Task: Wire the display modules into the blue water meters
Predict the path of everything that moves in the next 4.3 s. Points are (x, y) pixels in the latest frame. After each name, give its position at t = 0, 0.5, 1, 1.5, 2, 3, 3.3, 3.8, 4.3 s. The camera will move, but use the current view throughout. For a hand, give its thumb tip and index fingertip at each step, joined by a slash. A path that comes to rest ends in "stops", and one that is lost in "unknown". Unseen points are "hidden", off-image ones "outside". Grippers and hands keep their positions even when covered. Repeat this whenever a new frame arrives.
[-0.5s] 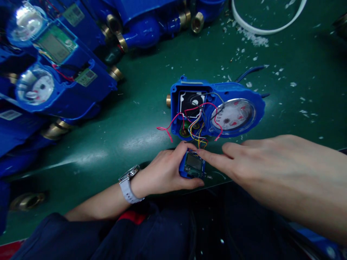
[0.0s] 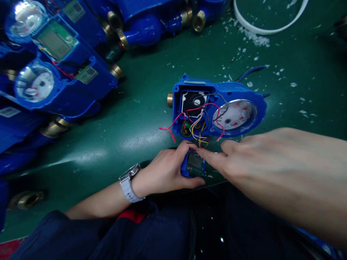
right hand: (219, 171)/(206, 165) (217, 167)/(201, 159) (223, 165)/(194, 150) (216, 165)/(191, 149) (212, 163)/(194, 148) (229, 158)/(205, 149) (230, 158)/(204, 150) (220, 162)/(205, 154) (218, 157)/(199, 147)

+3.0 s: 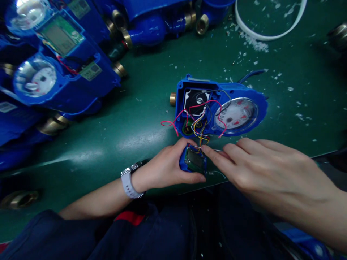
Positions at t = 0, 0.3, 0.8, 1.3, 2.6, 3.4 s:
screwdriver with dark green handle: (222, 152) (221, 151) (217, 153) hidden hidden (230, 155)
left hand: (205, 181)/(198, 150) (205, 181)/(198, 150) (203, 179)/(197, 151) (203, 178)/(196, 150) (201, 181)/(202, 153) (201, 187)/(199, 156)
right hand: (231, 158)/(207, 148) (232, 157)/(206, 150) (222, 162)/(206, 154) (219, 156)/(201, 147) (222, 163)/(214, 163) (224, 156)/(205, 144)

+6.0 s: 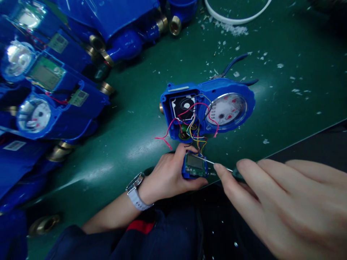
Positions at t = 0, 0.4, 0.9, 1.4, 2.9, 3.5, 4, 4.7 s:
screwdriver with dark green handle: (230, 171) (234, 169) (226, 166) (220, 164) (234, 168) (225, 165) (231, 163) (232, 161)
left hand: (204, 179)/(196, 152) (205, 182)/(197, 154) (206, 184)/(199, 156) (211, 187)/(198, 154) (210, 182)/(197, 151) (214, 187)/(199, 153) (213, 188)/(200, 155) (213, 184)/(200, 153)
right hand: (242, 186)/(223, 176) (253, 181)/(225, 168) (237, 174)/(223, 165) (226, 172)/(215, 163) (263, 189)/(227, 169) (238, 173)/(220, 163) (256, 173)/(230, 163) (255, 175)/(227, 162)

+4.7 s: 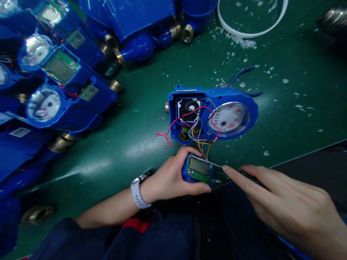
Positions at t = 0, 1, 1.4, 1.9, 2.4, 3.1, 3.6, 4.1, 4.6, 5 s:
LCD display module in blue casing: (198, 170) (196, 167) (205, 165) (232, 168) (252, 156) (202, 99) (203, 88) (199, 88) (202, 88) (181, 86)
screwdriver with dark green handle: (232, 170) (274, 147) (267, 122) (311, 141) stops
left hand: (211, 191)/(200, 158) (207, 190)/(199, 153) (208, 186)/(204, 149) (215, 218)/(217, 153) (197, 75)/(200, 76) (208, 113)/(179, 49) (187, 95)/(194, 58) (210, 115)/(186, 55) (206, 114)/(186, 57) (197, 110)/(169, 62)
right hand: (253, 185)/(226, 170) (260, 163)/(277, 141) (258, 140)/(267, 118) (249, 161)/(214, 150) (293, 133)/(251, 134) (242, 93)/(220, 68) (221, 148)/(215, 100) (232, 148)/(223, 100) (239, 145)/(236, 96) (240, 125)/(232, 79)

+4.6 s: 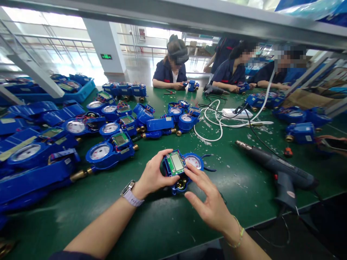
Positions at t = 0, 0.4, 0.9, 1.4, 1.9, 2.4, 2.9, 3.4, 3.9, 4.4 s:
blue water meter with white dial: (186, 172) (186, 172) (182, 172) (183, 187) (183, 189) (182, 186) (182, 187) (182, 186) (181, 185) (180, 199)
LCD display module in blue casing: (175, 163) (169, 159) (170, 158) (178, 175) (178, 179) (177, 169) (178, 174) (177, 170) (181, 162) (178, 176)
left hand: (177, 174)/(172, 151) (174, 171)/(166, 149) (174, 171)/(167, 149) (178, 198)/(180, 161) (178, 201)/(181, 163) (175, 183)/(178, 155) (175, 193)/(178, 159) (173, 186)/(177, 157) (177, 167)/(185, 151) (173, 184)/(182, 164)
right hand: (186, 191)/(183, 169) (187, 182)/(184, 163) (187, 160)/(185, 152) (191, 185)/(192, 173) (191, 185)/(192, 172) (191, 181)/(192, 170) (192, 182)/(193, 171) (192, 180)/(191, 170) (195, 179)/(187, 179) (186, 198)/(187, 182)

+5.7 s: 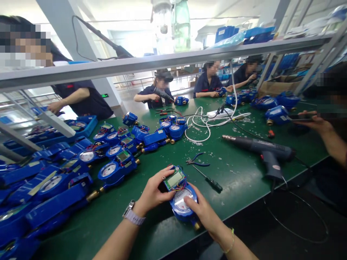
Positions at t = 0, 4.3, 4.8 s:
left hand: (174, 190)/(175, 171) (249, 248)/(247, 230) (202, 200)/(199, 181)

